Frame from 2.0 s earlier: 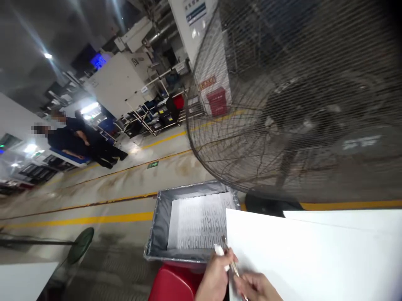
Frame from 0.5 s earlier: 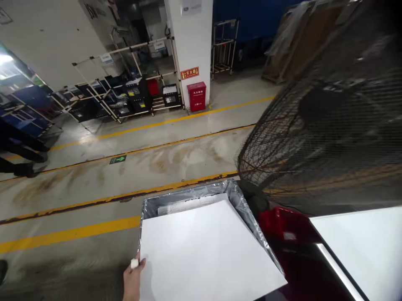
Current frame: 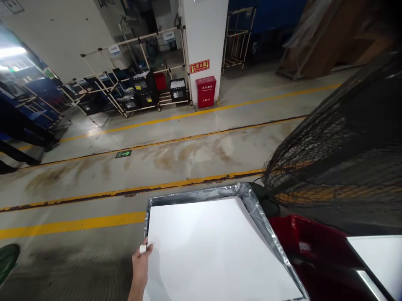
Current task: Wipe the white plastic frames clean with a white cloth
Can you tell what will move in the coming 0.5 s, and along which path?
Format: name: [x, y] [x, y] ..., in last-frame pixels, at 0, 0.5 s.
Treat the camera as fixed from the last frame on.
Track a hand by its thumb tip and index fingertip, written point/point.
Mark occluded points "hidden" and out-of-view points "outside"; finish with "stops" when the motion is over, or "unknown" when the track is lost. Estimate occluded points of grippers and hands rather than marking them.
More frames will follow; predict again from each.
large white paper sheet: [210, 253] [209, 240]
white handheld wiping tool: [143, 248] [164, 239]
left hand: [150, 242]/[148, 239] [162, 241]/[159, 227]

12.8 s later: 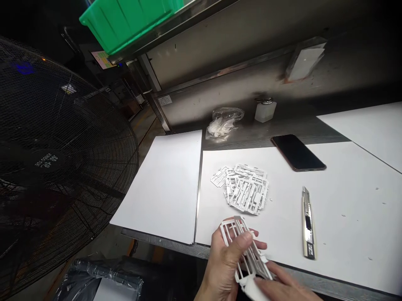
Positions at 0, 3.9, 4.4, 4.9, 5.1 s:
bunch of white plastic frames: [244, 249] [242, 267] [245, 266] [251, 273] [251, 274]
left hand: [247, 232]/[242, 222] [245, 243]/[243, 243] [253, 252]/[247, 243] [261, 261]/[259, 256] [259, 260]/[255, 254]

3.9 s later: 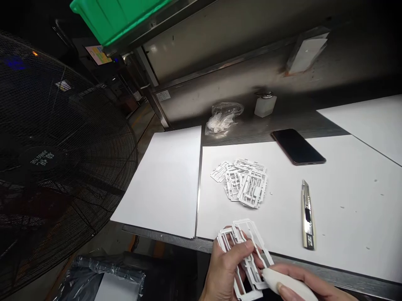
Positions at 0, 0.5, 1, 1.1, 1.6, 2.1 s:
white handheld wiping tool: hidden hidden hidden [282, 235] [260, 230] [272, 187]
bunch of white plastic frames: [244, 259] [247, 258] [253, 265] [253, 266] [250, 265] [228, 189]
left hand: [247, 236]/[244, 237] [255, 244]/[248, 237] [263, 253]/[260, 249] [260, 253]/[257, 247] [252, 253]/[259, 244] [239, 198]/[235, 187]

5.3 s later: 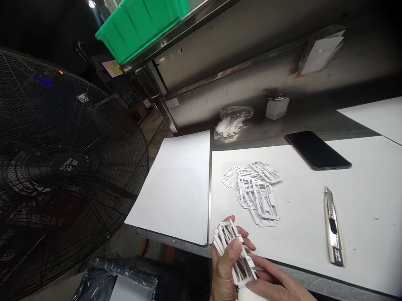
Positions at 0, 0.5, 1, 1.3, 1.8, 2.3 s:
white handheld wiping tool: hidden hidden hidden [289, 210] [297, 213] [312, 236]
bunch of white plastic frames: [235, 253] [238, 255] [235, 238] [246, 202] [249, 248] [249, 260]
left hand: [231, 237]/[231, 220] [230, 231]/[241, 226] [239, 221]/[237, 213] [265, 207]/[257, 195] [265, 244]/[242, 223] [267, 259]/[248, 236]

